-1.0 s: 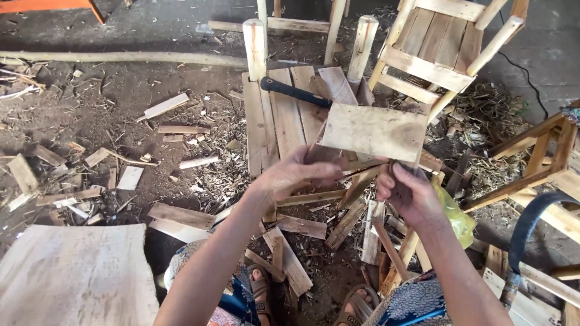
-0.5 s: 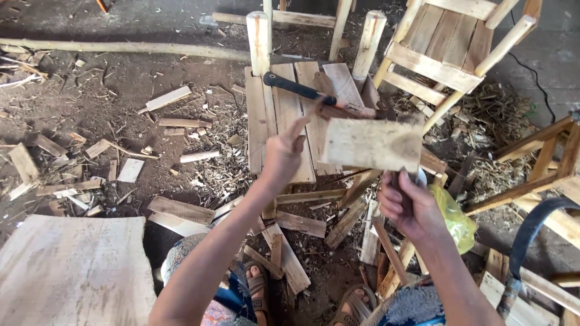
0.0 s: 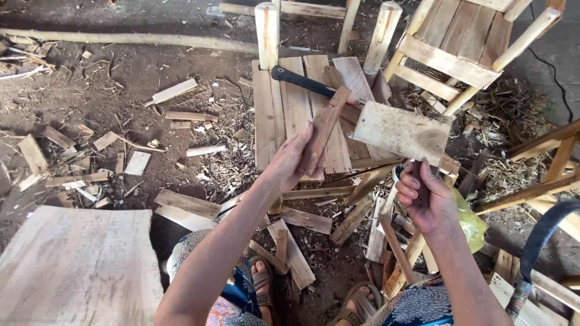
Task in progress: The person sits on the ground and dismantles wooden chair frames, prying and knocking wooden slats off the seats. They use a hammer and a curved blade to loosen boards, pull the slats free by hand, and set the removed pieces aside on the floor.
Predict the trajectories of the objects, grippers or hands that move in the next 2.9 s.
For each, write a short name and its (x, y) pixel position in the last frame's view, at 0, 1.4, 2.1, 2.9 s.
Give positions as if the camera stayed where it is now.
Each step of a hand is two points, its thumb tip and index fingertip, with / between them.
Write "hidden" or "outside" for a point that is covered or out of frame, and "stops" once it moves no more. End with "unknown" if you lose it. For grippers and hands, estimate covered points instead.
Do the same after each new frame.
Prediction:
wide pale wooden board: (401, 133) (371, 135) (391, 127) (357, 146)
short reddish-brown wooden slat: (324, 129) (272, 109) (349, 256) (349, 256)
left hand: (309, 122)/(322, 143) (276, 118)/(282, 138) (337, 180)/(333, 184) (325, 131)/(333, 117)
right hand: (425, 165)/(408, 170) (397, 159)/(381, 167) (413, 157)/(393, 163) (373, 174)/(375, 165)

